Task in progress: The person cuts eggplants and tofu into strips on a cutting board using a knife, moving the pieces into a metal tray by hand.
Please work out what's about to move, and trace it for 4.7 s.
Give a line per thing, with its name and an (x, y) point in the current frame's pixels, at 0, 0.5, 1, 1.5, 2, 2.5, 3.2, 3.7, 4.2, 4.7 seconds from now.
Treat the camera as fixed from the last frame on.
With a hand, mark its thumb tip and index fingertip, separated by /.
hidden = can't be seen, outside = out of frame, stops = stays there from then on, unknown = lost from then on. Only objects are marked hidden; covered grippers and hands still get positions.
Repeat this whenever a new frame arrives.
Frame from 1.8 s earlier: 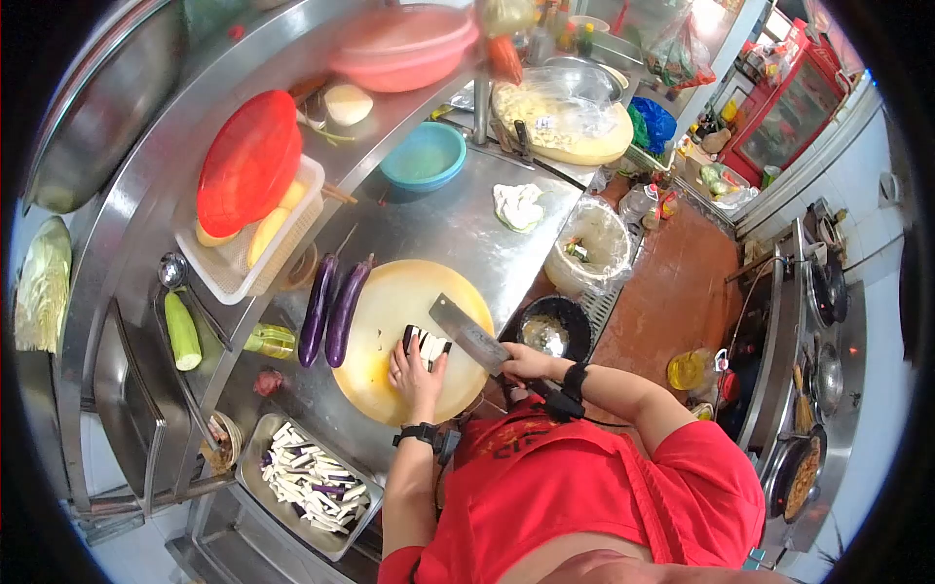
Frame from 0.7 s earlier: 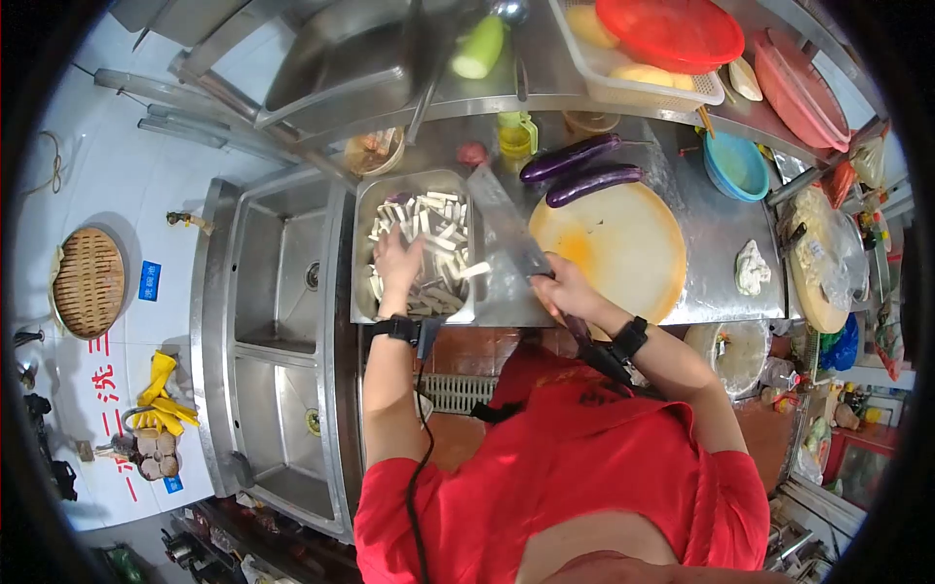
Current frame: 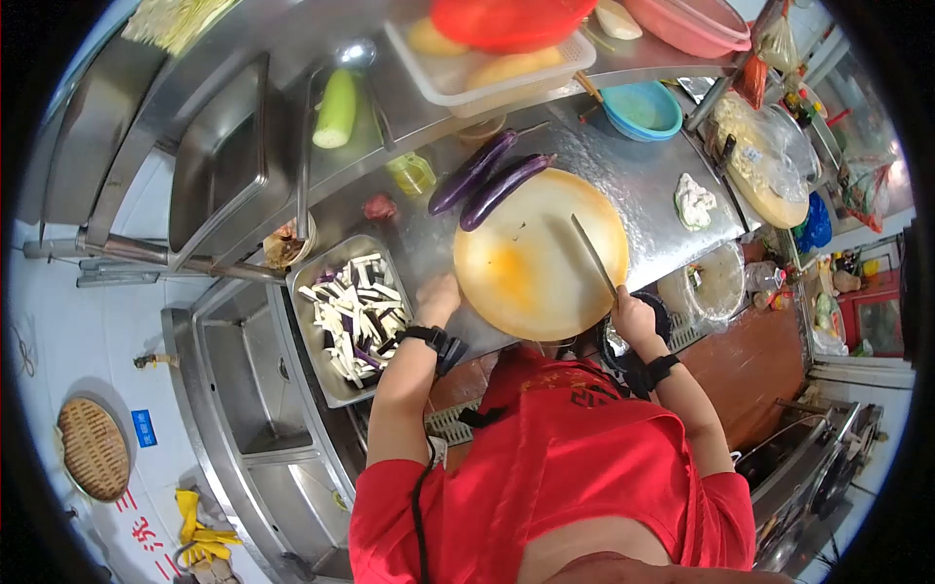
steel cleaver: (595, 258) (597, 256) (597, 254) (595, 253) (623, 252) (590, 262) (586, 257) (733, 295) (785, 340) (656, 268)
long purple eggplant: (472, 171) (472, 171) (478, 165) (491, 160) (523, 262) (516, 256) (499, 244) (523, 260) stops
single eggplant strip: (437, 289) (351, 282) hidden hidden hidden hidden hidden hidden hidden hidden
eggplant stem end: hidden hidden hidden hidden hidden (599, 234) (599, 234) (607, 249) (758, 281) hidden
left hand: (459, 286)/(452, 285) (371, 286)/(360, 280) (455, 200)/(433, 189) (466, 196)/(444, 186) (488, 303)/(471, 270) (521, 268)/(520, 238) (511, 248)/(499, 221) (576, 267)/(583, 248) (718, 289)/(714, 259) (498, 300)/(475, 280)
right hand: (617, 302)/(621, 296) (617, 299)/(623, 294) (614, 303)/(620, 297) (614, 304)/(618, 296) (622, 300)/(629, 294) (616, 305)/(622, 303) (611, 299)/(615, 295) (713, 337)/(712, 341) (756, 360)/(755, 362) (674, 317)/(677, 313)

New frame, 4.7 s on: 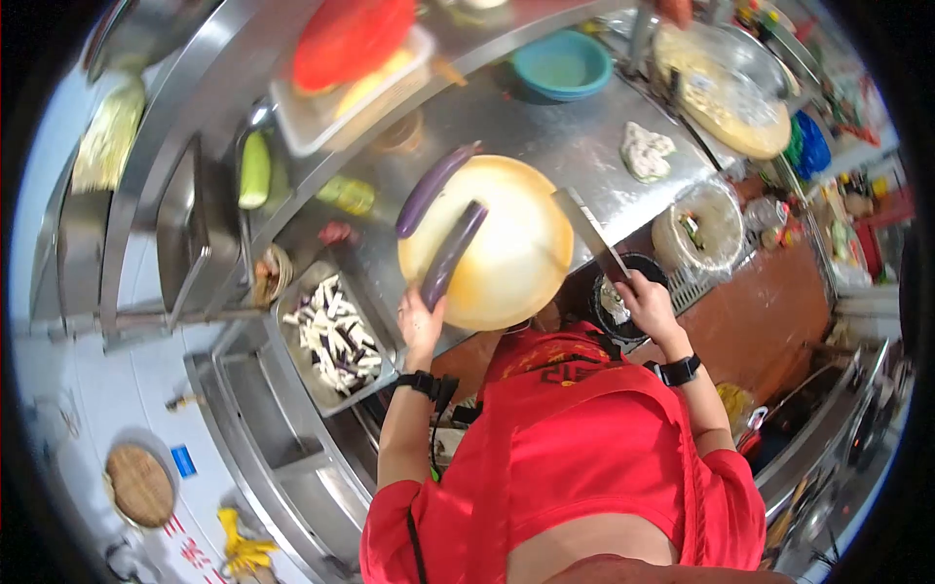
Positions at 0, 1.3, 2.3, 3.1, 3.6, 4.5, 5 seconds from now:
steel cleaver: (590, 237) (492, 237) (474, 272) (512, 245) (489, 276) (484, 282) (471, 277)
long purple eggplant: (453, 255) (462, 284) (466, 286) (465, 300) (477, 282) stops
left hand: (441, 299)/(416, 283) (456, 298)/(458, 273) (456, 289)/(449, 284) (466, 303)/(456, 287) (466, 277)/(450, 264) (460, 280)/(437, 267) (462, 281)/(439, 269)
right hand: (619, 287)/(625, 281) (532, 260)/(539, 253) (518, 281)/(524, 270) (548, 269)/(553, 259) (527, 299)/(537, 292) (525, 314)/(536, 303) (508, 307)/(518, 297)

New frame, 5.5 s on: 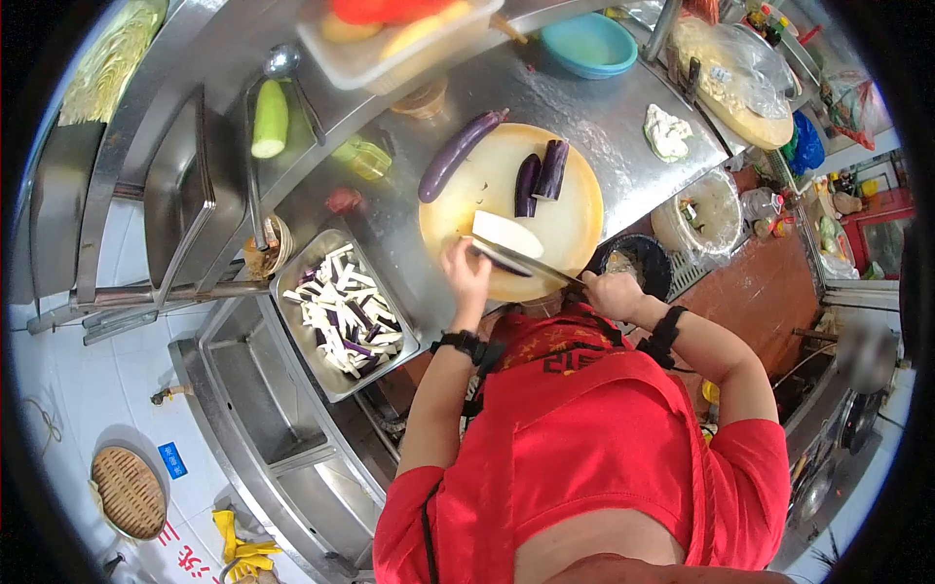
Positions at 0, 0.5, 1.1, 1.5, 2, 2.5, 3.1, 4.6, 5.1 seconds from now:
steel cleaver: (526, 263) (502, 247) (494, 244) (488, 246) (480, 248) (484, 250) (482, 249) (521, 234) (513, 227)
long purple eggplant: (503, 258) (500, 262) (497, 258) (495, 260) (491, 259) (492, 259) (514, 221) stops
purple-skinned eggplant slab: (508, 234) (508, 234) (508, 234) (508, 234) (508, 234) (508, 234) (508, 234) (482, 207) (503, 256)
left hand: (480, 257)/(462, 241) (489, 277)/(479, 261) (488, 274)/(475, 257) (486, 270)/(476, 262) (484, 268)/(474, 262) (483, 263)/(472, 258) (470, 259)/(461, 255) (459, 221)/(455, 202) (489, 273)/(491, 256)
right hand: (588, 293)/(595, 284) (538, 275)/(546, 267) (538, 269)/(544, 261) (527, 271)/(537, 263) (531, 271)/(534, 264) (528, 276)/(537, 265) (525, 276)/(536, 267) (553, 266)/(552, 259) (553, 261)/(556, 252)

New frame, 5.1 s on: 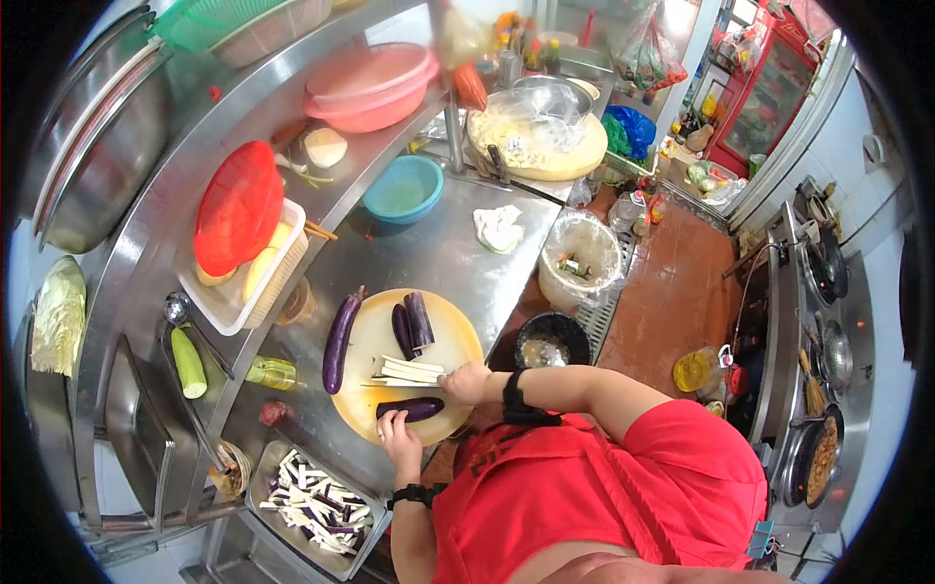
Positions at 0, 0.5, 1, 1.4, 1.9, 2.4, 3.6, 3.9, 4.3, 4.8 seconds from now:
steel cleaver: (406, 383) (411, 386) (401, 400) (398, 396) (394, 399) (394, 403) (396, 396) (390, 413) (397, 384) (431, 394)
left hand: (409, 427)/(403, 413) (394, 419)/(376, 417) (394, 416)/(378, 416) (392, 419)/(377, 420) (392, 420)/(380, 422) (391, 420)/(381, 423) (396, 427)/(384, 425) (392, 429)/(381, 429) (388, 417)/(378, 411) (402, 386)/(404, 383)
right hand: (452, 392)/(452, 383) (456, 393)/(459, 384) (442, 400)/(445, 389) (443, 399)/(449, 387) (440, 402)/(444, 391) (439, 404)/(444, 393) (436, 405)/(443, 394) (432, 418)/(440, 407) (445, 394)/(450, 381) (465, 402)/(456, 385)

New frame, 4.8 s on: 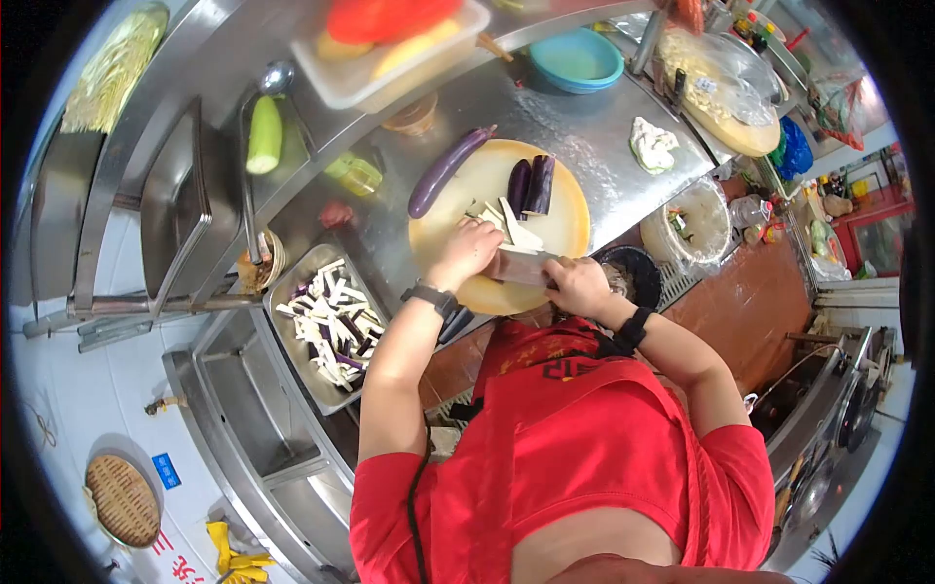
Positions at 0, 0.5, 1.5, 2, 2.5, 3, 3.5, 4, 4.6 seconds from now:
steel cleaver: (520, 267) (548, 299) (545, 247) (531, 246) (506, 262) (478, 250) (564, 247) stops
long purple eggplant: (501, 231) (516, 239) (490, 256) (490, 256) (489, 259) (487, 251) (484, 242) stops
left hand: (493, 245)/(496, 242) (484, 274)/(523, 234) (489, 273)/(461, 237) (483, 267)/(456, 254) (484, 291)/(467, 261) (474, 282)/(457, 246) (460, 262)/(450, 232) (337, 310)/(304, 297) (507, 257)/(498, 214)
right hand: (550, 292)/(550, 270) (613, 324)/(607, 304) (583, 291)/(581, 275) (570, 289)/(571, 272) (550, 304)/(551, 290) (515, 286)/(520, 276) (606, 294)/(612, 288) (602, 290)/(608, 281) (601, 291)/(605, 270)

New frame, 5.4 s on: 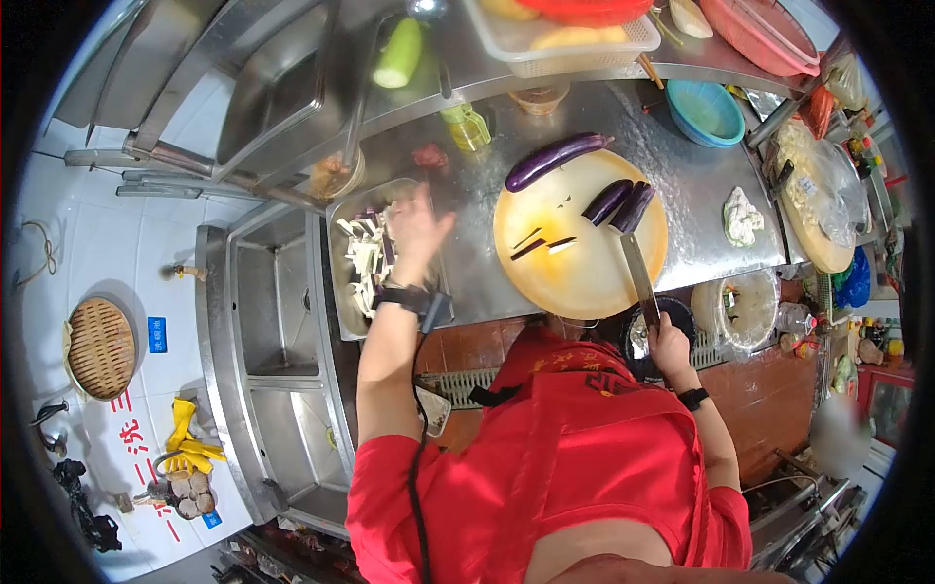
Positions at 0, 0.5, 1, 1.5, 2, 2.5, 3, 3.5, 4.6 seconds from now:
steel cleaver: (637, 270) (636, 269) (637, 270) (636, 271) (636, 270) (596, 279) (566, 263) (565, 258) (556, 243)
purple-skinned eggplant slab: (608, 201) (608, 201) (608, 201) (608, 201) (589, 204) (554, 264) stops
left hand: (441, 213)/(422, 185) (545, 239)/(537, 228) (547, 242)/(540, 236) (540, 231)/(534, 208) (574, 221)/(567, 206) (519, 257)/(516, 248) (529, 255)/(522, 252) (527, 257)/(520, 255) (530, 253)/(524, 246)
right hand: (653, 328)/(662, 314) (653, 327)/(661, 323) (653, 328)/(661, 315) (653, 328)/(662, 311) (652, 327)/(660, 321) (631, 314)/(636, 309) (602, 296)/(611, 292) (601, 295)/(611, 289) (593, 287)/(601, 279)

